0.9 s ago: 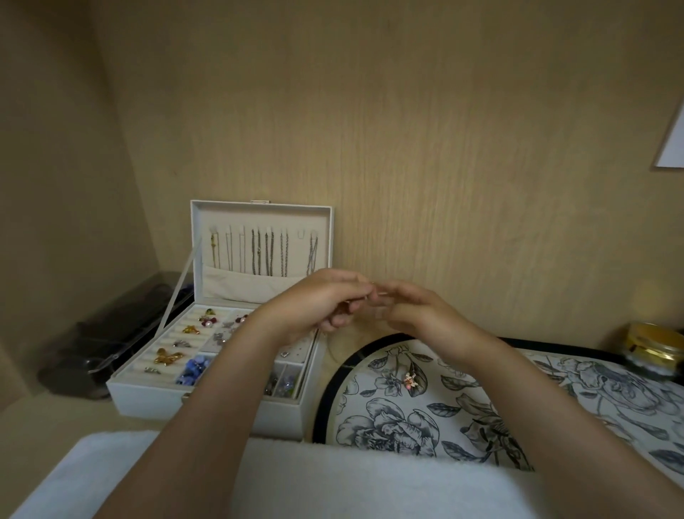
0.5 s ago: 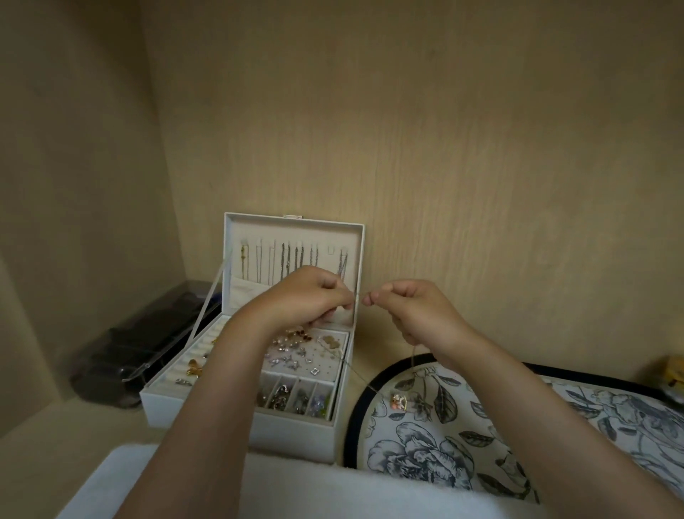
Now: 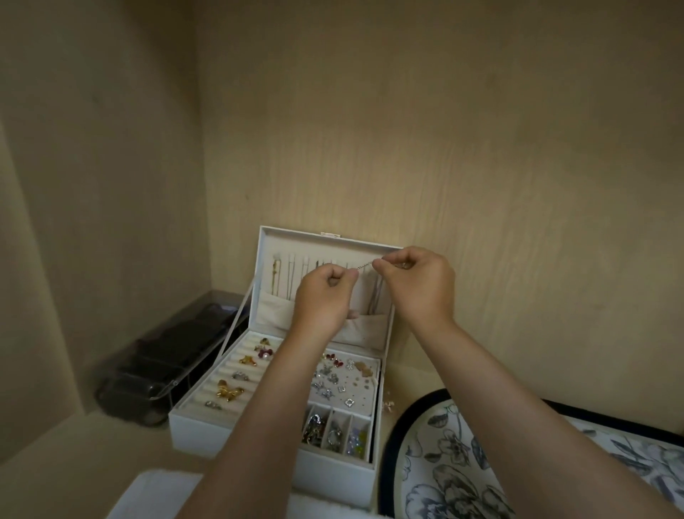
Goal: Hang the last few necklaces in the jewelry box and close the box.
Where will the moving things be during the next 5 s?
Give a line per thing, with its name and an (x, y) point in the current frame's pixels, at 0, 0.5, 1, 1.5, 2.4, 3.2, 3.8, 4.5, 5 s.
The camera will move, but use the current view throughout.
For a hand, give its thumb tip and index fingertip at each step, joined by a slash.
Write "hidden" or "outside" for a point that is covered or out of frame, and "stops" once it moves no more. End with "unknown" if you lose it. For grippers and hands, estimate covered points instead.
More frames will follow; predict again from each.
gold chain necklace with pendant: (389, 405) (389, 383) (390, 402) (404, 403) (371, 349) (353, 293) (363, 290) (363, 290) hidden
white jewelry box lid: (326, 287) (326, 287) (326, 287) (326, 287) (326, 287) (326, 287) (326, 287) (326, 287) (317, 306)
left hand: (354, 268)/(354, 285) (356, 277)/(348, 305) (364, 300)/(378, 306) (401, 338)/(408, 336) (373, 312)/(378, 311) (345, 319)/(346, 307) (344, 322)/(343, 313) (346, 278)/(351, 242) (290, 287)/(295, 239)
right hand: (377, 258)/(382, 261) (382, 272)/(381, 278) (359, 331)/(357, 341) (400, 331)/(407, 352) (363, 322)/(359, 329) (358, 272)/(353, 278) (360, 322)/(346, 315) (386, 284)/(386, 237) (374, 298)/(366, 279)

